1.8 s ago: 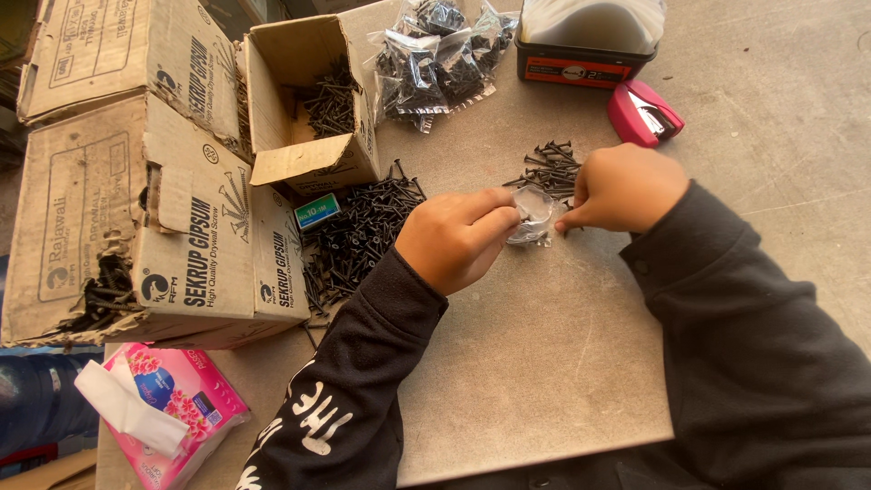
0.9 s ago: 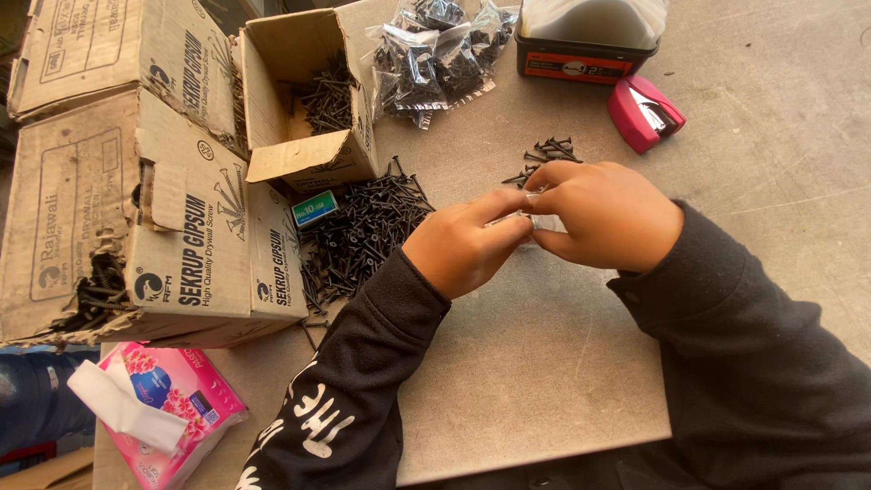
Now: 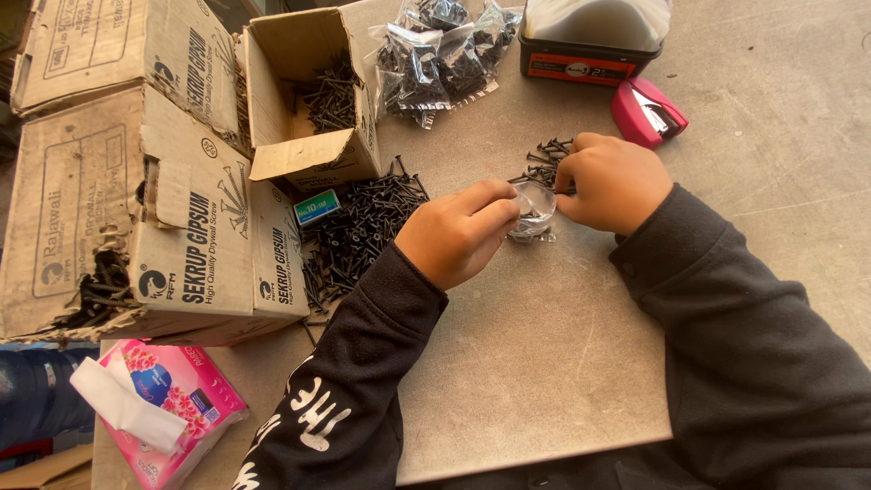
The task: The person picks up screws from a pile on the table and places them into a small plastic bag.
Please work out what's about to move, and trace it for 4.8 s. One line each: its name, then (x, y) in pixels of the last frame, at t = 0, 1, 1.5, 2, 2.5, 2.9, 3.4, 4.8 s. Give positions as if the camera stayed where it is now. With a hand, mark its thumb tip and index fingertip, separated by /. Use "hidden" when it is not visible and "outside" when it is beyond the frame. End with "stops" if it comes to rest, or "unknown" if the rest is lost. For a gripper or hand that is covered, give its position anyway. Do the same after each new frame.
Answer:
black screw: hidden hidden (580, 179) (567, 195) (561, 202) (538, 175) (532, 215) hidden
left hand: (510, 217)/(515, 214) (529, 226)/(532, 225) (518, 217)/(517, 214) (513, 218)/(513, 216) (512, 218)/(516, 220) (514, 217)/(522, 217) (531, 228)/(527, 226) (527, 229)/(536, 221)
right hand: (558, 197)/(564, 191) (534, 229)/(527, 225) (567, 191)/(568, 184) (565, 205)/(567, 190) (559, 209)/(568, 202) (547, 178)/(544, 171) (535, 219)/(525, 217) (537, 221)/(533, 218)

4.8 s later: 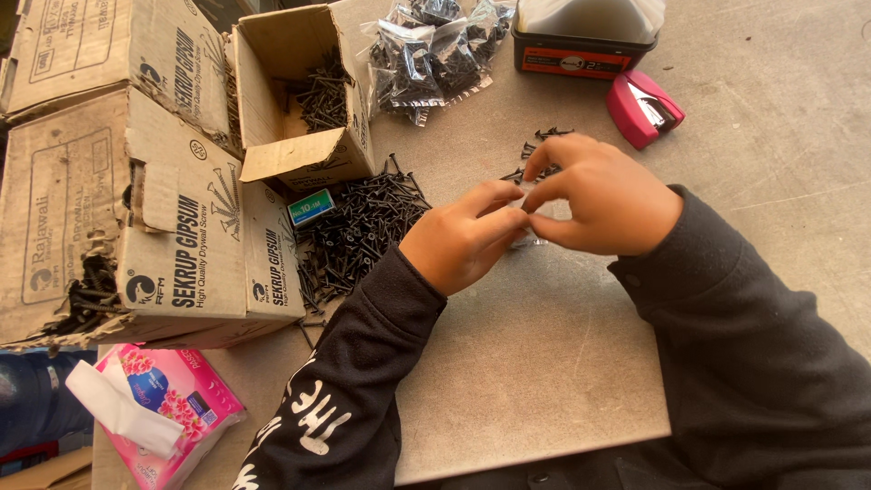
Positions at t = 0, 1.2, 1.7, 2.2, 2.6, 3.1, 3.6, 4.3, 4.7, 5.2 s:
small clear plastic bag: (525, 220) (527, 237) (532, 238) (531, 237) (532, 220) stops
black screw: hidden hidden hidden hidden (568, 179) (564, 173) (585, 167) (605, 201) (575, 183) (525, 202)
left hand: (522, 227)/(531, 218) (521, 230)/(524, 227) (523, 232)/(527, 230) (536, 241)/(527, 238) (520, 217)/(513, 216) (518, 217)/(518, 212) (512, 222)/(517, 214) (514, 219)/(516, 215) (516, 221)/(521, 216) (517, 220)/(522, 213)
right hand: (533, 219)/(529, 215) (521, 234)/(514, 233) (525, 233)/(517, 237) (530, 239)/(529, 232) (576, 165)/(572, 153) (570, 171)/(572, 163) (577, 174)/(586, 168) (619, 202)/(613, 200) (580, 193)/(593, 183) (532, 203)/(539, 200)

